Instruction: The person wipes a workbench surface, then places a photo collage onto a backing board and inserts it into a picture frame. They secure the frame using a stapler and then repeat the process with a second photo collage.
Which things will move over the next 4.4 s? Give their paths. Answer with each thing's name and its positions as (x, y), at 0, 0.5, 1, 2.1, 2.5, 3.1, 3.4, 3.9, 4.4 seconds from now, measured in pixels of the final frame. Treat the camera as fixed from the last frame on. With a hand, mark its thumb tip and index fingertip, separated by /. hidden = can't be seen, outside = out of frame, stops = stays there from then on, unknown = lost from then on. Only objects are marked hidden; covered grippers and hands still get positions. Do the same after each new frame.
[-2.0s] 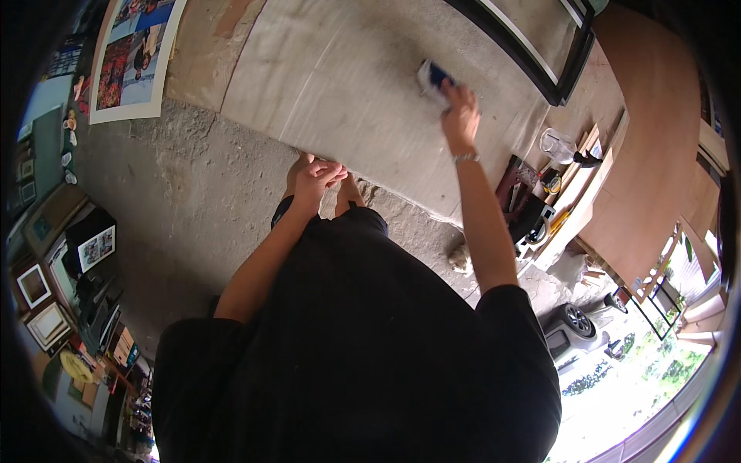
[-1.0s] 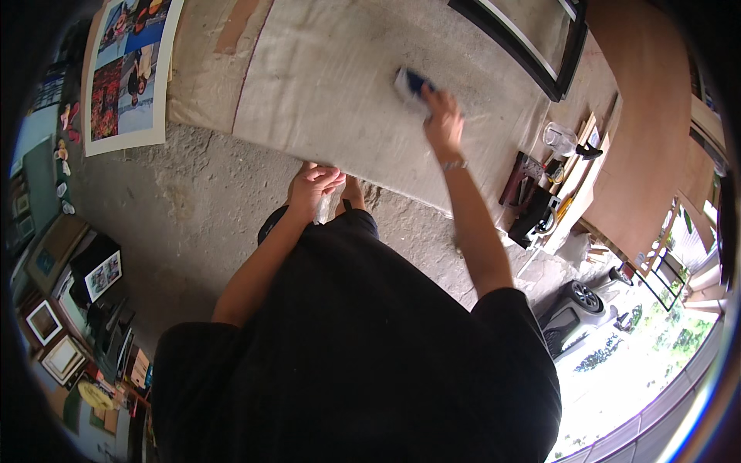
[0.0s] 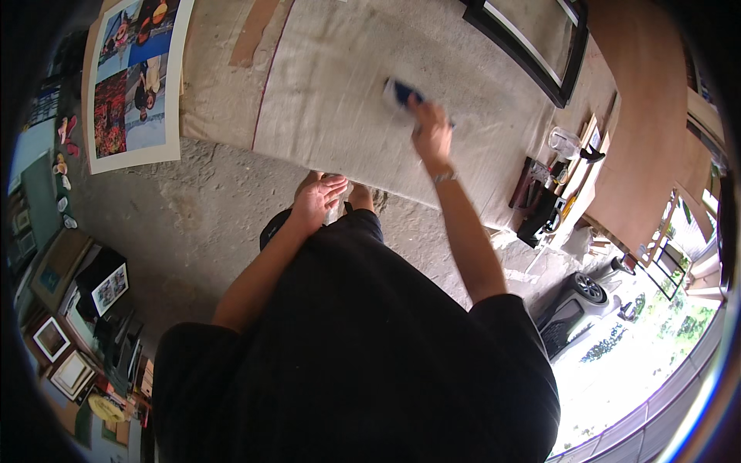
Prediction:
blue and white wiping cloth: (403, 96) (411, 75) (371, 124) (252, 218) (234, 207) (282, 190) (352, 132) (398, 40) (336, 189)
left hand: (329, 186)/(340, 179) (322, 188)/(335, 183) (322, 181)/(345, 178) (249, 217)/(260, 210) (220, 210)/(230, 204) (271, 182)/(288, 181) (300, 174)/(327, 182) (328, 181)/(340, 179) (309, 177)/(329, 174)
right hand: (422, 124)/(411, 100) (424, 99)/(412, 81) (388, 147)/(375, 124) (266, 206)/(260, 198) (434, 293)/(436, 288) (301, 202)/(296, 154) (372, 153)/(372, 122) (416, 56)/(410, 36) (362, 198)/(350, 179)

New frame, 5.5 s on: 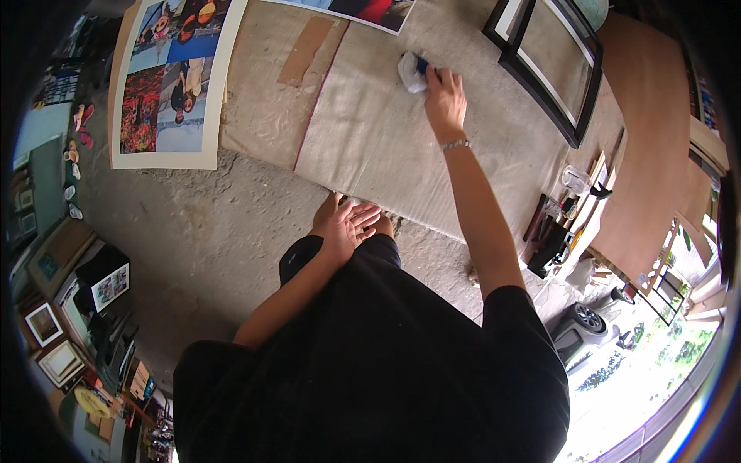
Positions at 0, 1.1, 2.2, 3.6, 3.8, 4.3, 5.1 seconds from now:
blue and white wiping cloth: (415, 72) (340, 233) (407, 57) (323, 165) (422, 167) (334, 132) (337, 115)
left hand: (349, 201)/(371, 205) (330, 182)/(372, 194) (328, 186)/(351, 194) (326, 183)/(328, 168) (280, 166)/(327, 179) (295, 163)/(341, 180) (285, 173)/(329, 193)
right hand: (431, 84)/(429, 69) (368, 232)/(357, 219) (415, 78)/(413, 70) (334, 191)/(329, 164) (415, 193)/(424, 174) (332, 155)/(333, 132) (341, 137)/(336, 117)

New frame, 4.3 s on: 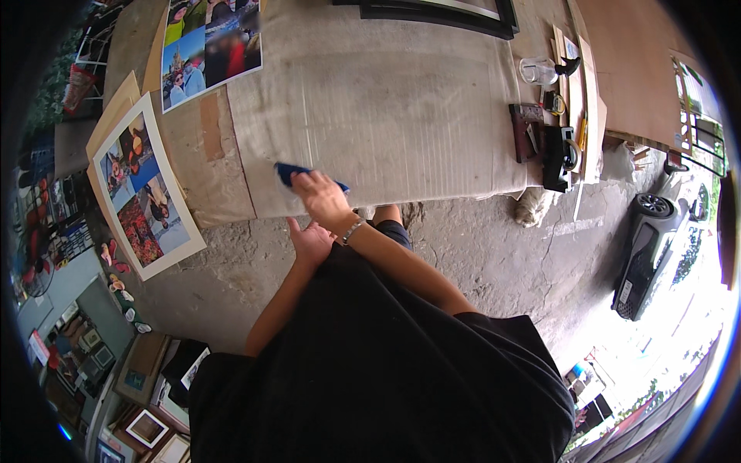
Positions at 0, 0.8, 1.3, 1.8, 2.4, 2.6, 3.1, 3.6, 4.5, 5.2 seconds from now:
blue and white wiping cloth: (295, 177) (295, 153) (467, 65) (412, 50) (405, 33) (280, 69) (330, 234) (616, 127) hidden hidden
photo collage with white mat: (140, 192) (140, 192) (140, 192) (140, 192) (140, 192) (140, 192) (140, 192) (140, 192) (219, 194) (154, 200)
left hand: (286, 216)/(330, 208) (283, 228)/(326, 224) (280, 237)/(323, 234) (279, 240)/(322, 236) (291, 244)/(335, 236) (294, 242)/(340, 233) (287, 211)/(333, 206) (315, 212)/(348, 207) (265, 244)/(267, 241) (111, 276)/(113, 272)
right hand: (305, 195)/(294, 177) (301, 178)/(288, 165) (456, 115)/(458, 100) (398, 120)/(396, 101) (423, 86)/(419, 75) (324, 94)/(311, 83) (346, 232)/(334, 225) (600, 130)/(602, 131) (533, 85)/(528, 87) (495, 223)/(498, 224)

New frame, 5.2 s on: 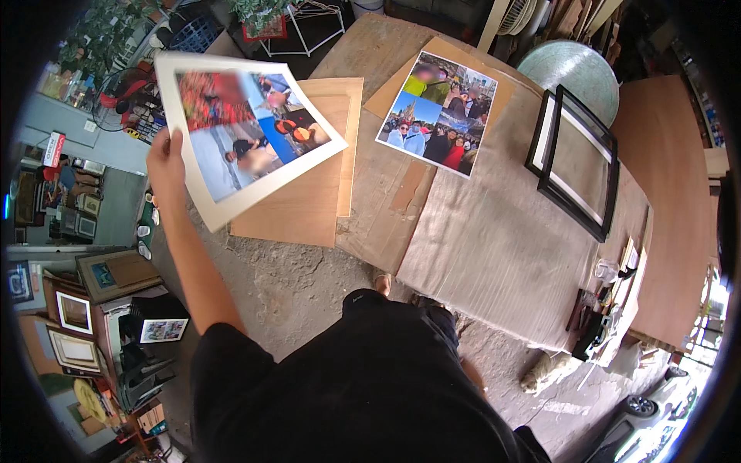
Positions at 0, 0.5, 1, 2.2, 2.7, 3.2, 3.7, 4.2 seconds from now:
photo collage with white mat: (250, 127) (269, 30) (391, 72) (462, 37) (483, 35) (467, 18) (508, 76) (460, 101)
left hand: (177, 132)/(178, 133) outside unknown
right hand: (459, 353)/(461, 356) (484, 242)/(478, 234) (469, 213)/(461, 202) (600, 183)/(596, 170) (606, 187)/(600, 171) (607, 193)/(601, 179) (589, 210)/(583, 195) (561, 219)/(554, 208)

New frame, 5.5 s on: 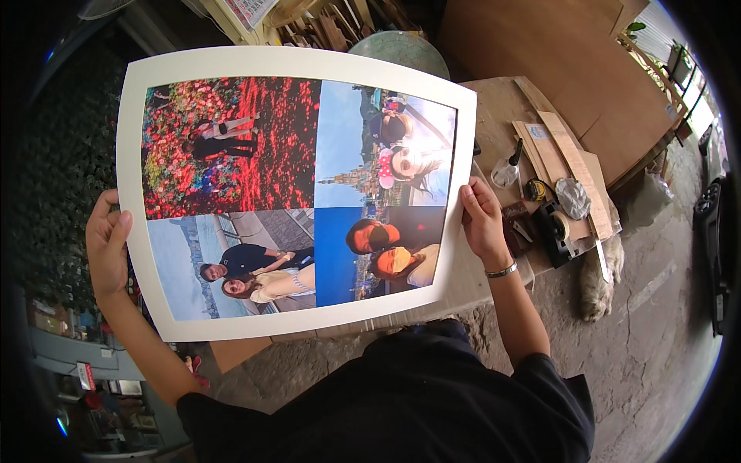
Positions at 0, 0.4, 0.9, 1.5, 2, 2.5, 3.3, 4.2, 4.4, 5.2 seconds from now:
photo collage with white mat: (307, 203) (314, 209) (360, 217) (385, 259) (396, 283) (401, 286) (408, 281) (408, 285) (397, 297) (397, 297)
plywood backing board: (237, 351) (237, 351) (237, 351) (237, 351) (237, 351) (237, 351) (237, 351) (237, 351) (186, 322) (212, 287)
left hand: (126, 211)/(129, 197) (141, 229)/(141, 213) (196, 225)/(196, 214) (289, 288)/(288, 283) (323, 302)/(321, 300) (329, 305)/(325, 302) (355, 356)/(343, 346) (326, 365)/(322, 372) (280, 369)/(289, 367) (244, 342)/(246, 330)
right hand: (466, 185)/(455, 186) (473, 190)/(466, 196) (503, 202)/(498, 210) (487, 241)/(487, 239) (477, 268)/(481, 266) (476, 277)/(487, 267) (505, 326)/(514, 324) (556, 311)/(563, 305) (544, 302)/(551, 298) (439, 179)/(432, 181)

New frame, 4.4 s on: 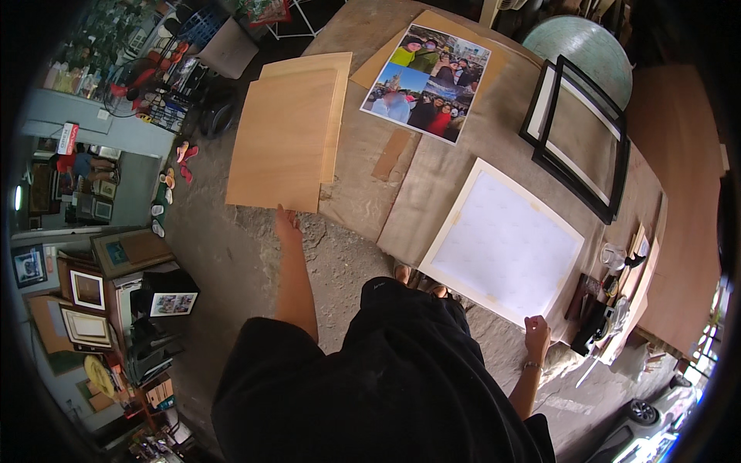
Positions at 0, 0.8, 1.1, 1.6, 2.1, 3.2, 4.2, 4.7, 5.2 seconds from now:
plywood backing board: (281, 141) (393, 131) (448, 161) (505, 171) (540, 222) (531, 235) (545, 225) (539, 229) (555, 246)
left hand: (278, 207)/(285, 209) (278, 172)/(285, 158) (316, 150)/(324, 142) (342, 118)/(347, 131) (386, 138)/(384, 127) (389, 191)/(386, 187) (396, 190)/(390, 183) (388, 207)/(378, 204) (376, 183)/(384, 184)
right hand: (527, 319)/(532, 321) (573, 187)/(560, 177) (556, 215)/(549, 212) (570, 258)/(562, 259) (566, 269)/(566, 264) (527, 271)/(528, 272) (529, 269)/(531, 269) (517, 279)/(521, 279) (550, 279)/(547, 273)

